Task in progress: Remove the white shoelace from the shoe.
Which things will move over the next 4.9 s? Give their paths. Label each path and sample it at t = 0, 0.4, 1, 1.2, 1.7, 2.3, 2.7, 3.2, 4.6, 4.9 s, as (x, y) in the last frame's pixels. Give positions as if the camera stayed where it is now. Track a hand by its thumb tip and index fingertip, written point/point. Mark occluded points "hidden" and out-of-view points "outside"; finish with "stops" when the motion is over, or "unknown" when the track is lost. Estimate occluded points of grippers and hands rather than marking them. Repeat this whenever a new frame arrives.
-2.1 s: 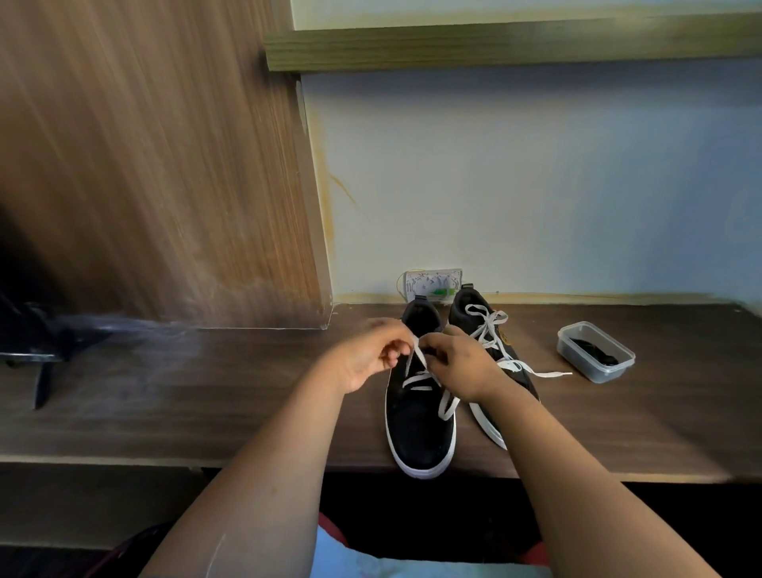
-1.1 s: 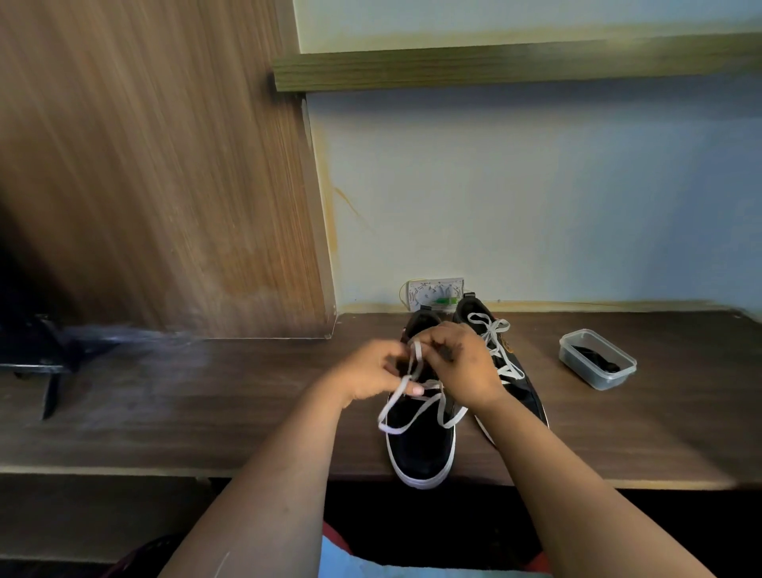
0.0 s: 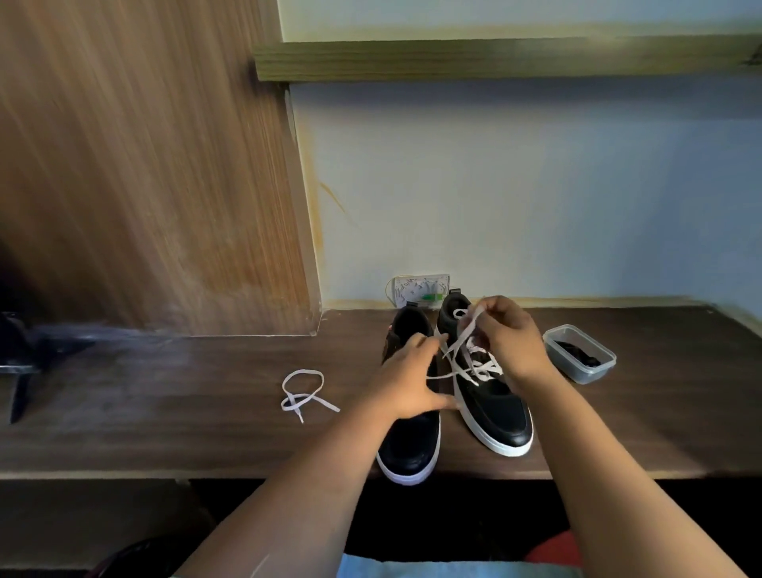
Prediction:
white shoelace: (438, 372) (391, 367) (392, 399) (327, 387) (392, 397) (403, 390) (413, 380) (407, 379) (416, 414) (403, 421)
black sneaker with white sole: (408, 399) (409, 397) (409, 400) (408, 402) (411, 401) (425, 404) stops
left hand: (466, 402)/(450, 337) (347, 305)/(352, 293) (411, 372)/(413, 366) (420, 379)/(418, 371) (408, 370)/(411, 362) (423, 330)/(431, 323) (440, 361)/(449, 360) (425, 328)/(425, 303) (360, 365)/(313, 373) (422, 373)/(394, 385)
right hand: (475, 314)/(473, 314) (453, 330)/(449, 317) (422, 375)/(422, 373) (437, 373)/(429, 372) (428, 382)/(421, 375) (442, 362)/(433, 347) (435, 319)/(434, 326) (439, 328)/(440, 339) (498, 351)/(521, 347) (423, 394)/(425, 388)

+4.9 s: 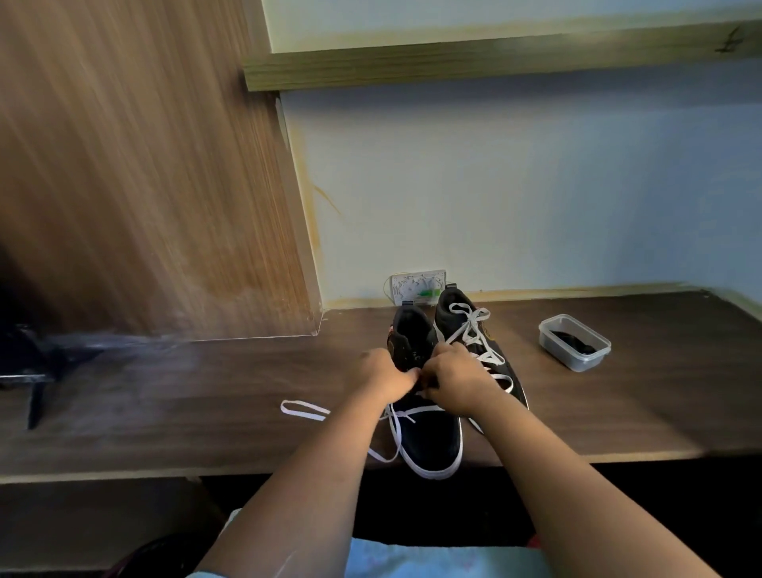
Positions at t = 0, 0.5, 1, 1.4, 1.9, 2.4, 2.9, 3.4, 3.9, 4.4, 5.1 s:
white shoelace: (402, 414) (416, 403) (423, 387) (397, 405) (406, 404) (435, 392) (418, 384) (404, 411) (398, 412) (416, 410) (405, 407)
left hand: (418, 366)/(392, 379) (387, 370)/(392, 376) (385, 368)/(391, 375) (386, 364)/(393, 373) (387, 365)/(395, 372) (390, 365)/(391, 372) (341, 282)/(344, 303) (435, 388)/(425, 342) (423, 368)/(417, 354) (410, 324)/(418, 328) (424, 334)/(435, 338)
right hand: (421, 387)/(423, 381) (440, 341)/(449, 341) (499, 322)/(484, 317) (400, 390)/(408, 384) (410, 361)/(416, 327) (479, 303)/(467, 313) (441, 346)/(438, 320) (425, 353)/(413, 346) (423, 368)/(440, 350) (456, 362)/(456, 345) (454, 364)/(456, 345)

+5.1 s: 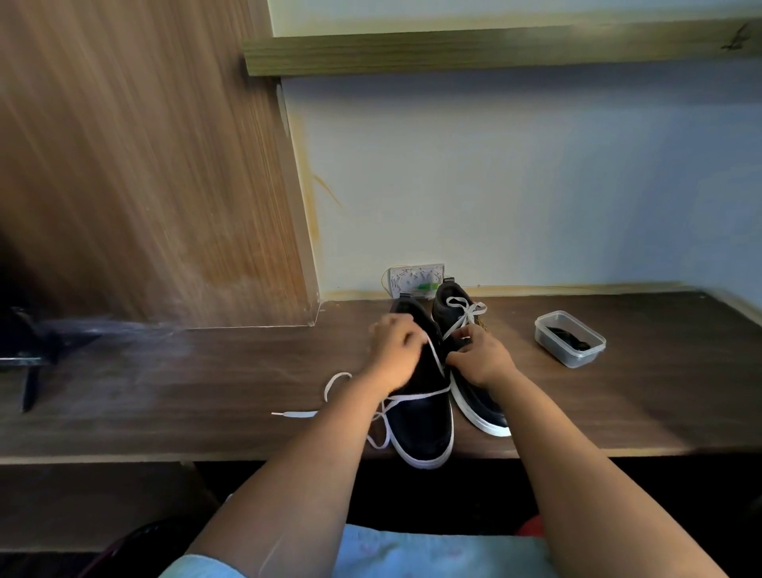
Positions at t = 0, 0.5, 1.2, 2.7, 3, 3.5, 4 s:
white shoelace: (399, 398) (383, 408) (360, 400) (278, 378) (264, 384) stops
white shoelace: (467, 315) (467, 315) (467, 315) (467, 315) (467, 315) (467, 315) (498, 335)
black sneaker with white sole: (474, 360) (474, 360) (474, 360) (474, 360) (474, 360) (473, 358) (497, 379)
left hand: (420, 326)/(431, 330) (430, 357)/(425, 346) (375, 337)/(372, 344) (251, 379)/(256, 376) (325, 354)/(306, 329) (460, 341)/(449, 311) (495, 335)/(476, 331)
right hand: (449, 356)/(451, 338) (450, 357)/(453, 340) (450, 358)/(447, 327) (278, 398)/(296, 362) (337, 356)/(335, 327) (459, 394)/(500, 327) (481, 396)/(514, 367)

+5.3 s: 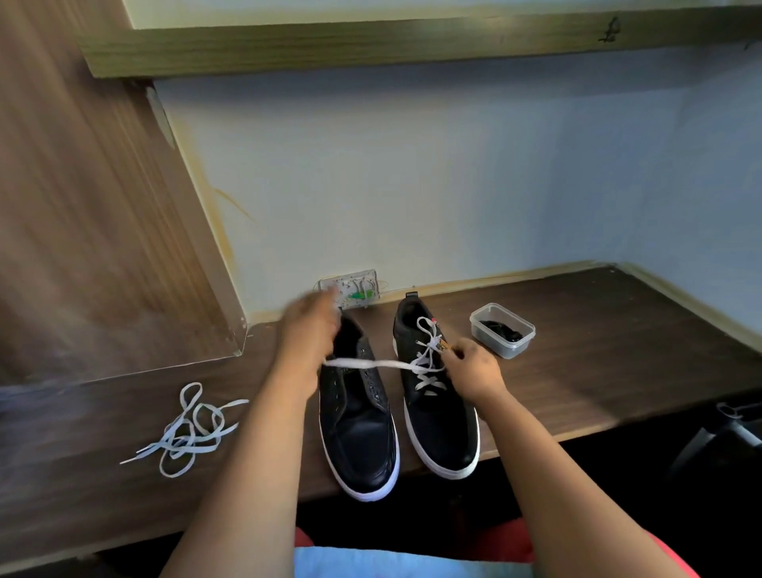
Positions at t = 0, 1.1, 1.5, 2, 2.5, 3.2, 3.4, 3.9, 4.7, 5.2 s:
white shoelace: (419, 358) (386, 373) (429, 375) (428, 389) (433, 378) (424, 368) (426, 361) (422, 368) (426, 382) (430, 392)
black sneaker with white sole: (435, 390) (437, 389) (438, 388) (438, 388) (438, 388) (438, 388) (438, 388) (438, 395) (436, 404) (438, 405)
left hand: (333, 291)/(342, 311) (322, 298)/(317, 315) (422, 410)/(417, 428) (421, 339)/(419, 353) (393, 324)/(396, 330) (418, 347)/(414, 337) (420, 339)/(419, 339) (412, 350)/(407, 349) (303, 291)/(354, 284) (404, 342)/(385, 352)
right hand: (446, 351)/(448, 364) (453, 346)/(445, 351) (443, 310)/(434, 318) (423, 343)/(428, 339) (493, 328)/(489, 317) (432, 341)/(426, 331) (435, 342)/(433, 339) (432, 354)/(430, 352) (500, 379)/(510, 364) (484, 393)/(481, 390)

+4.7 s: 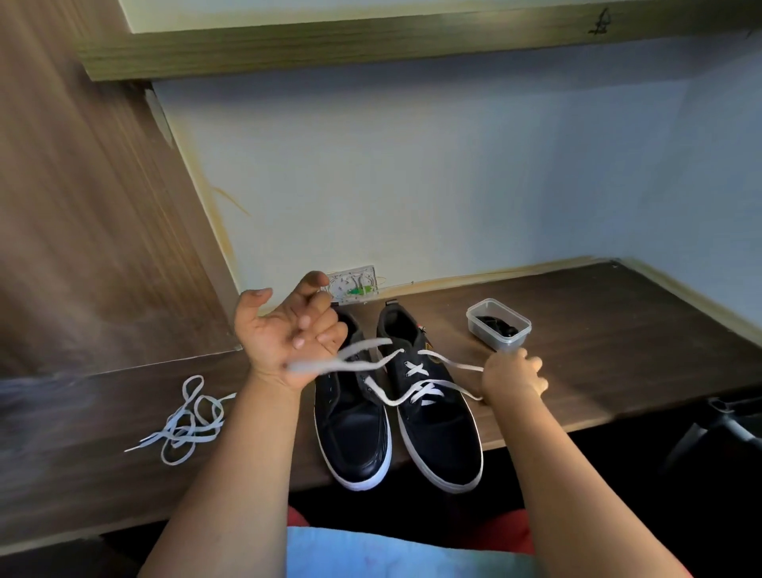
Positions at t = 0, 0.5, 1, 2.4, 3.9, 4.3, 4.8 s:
left hand: (290, 285)/(339, 278) (396, 336)/(378, 346) (401, 340)/(389, 359) (390, 352)/(381, 345) (310, 314)/(296, 312) (422, 345)/(421, 340) (351, 301)/(365, 301)
right hand: (493, 374)/(504, 358) (477, 387)/(474, 385) (501, 361)/(493, 347) (408, 339)/(411, 346) (421, 347)/(412, 343) (439, 352)/(437, 335) (442, 357)/(444, 335)

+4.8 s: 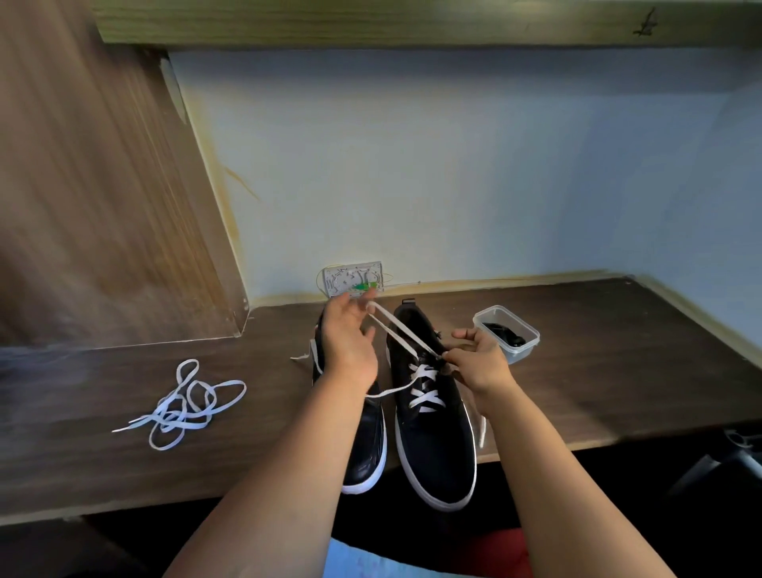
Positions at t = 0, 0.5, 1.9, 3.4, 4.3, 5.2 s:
white shoelace: (419, 369) (432, 390) (431, 370) (419, 387) (419, 384) (421, 380)
left hand: (357, 296)/(372, 297) (428, 361)/(426, 362) (409, 349)/(396, 367) (399, 356)/(402, 361) (409, 349)/(396, 353) (410, 360)/(401, 360)
right hand: (445, 361)/(450, 339) (447, 359)/(448, 338) (482, 334)/(477, 325) (456, 364)/(421, 347) (461, 357)/(426, 343) (468, 356)/(430, 345)

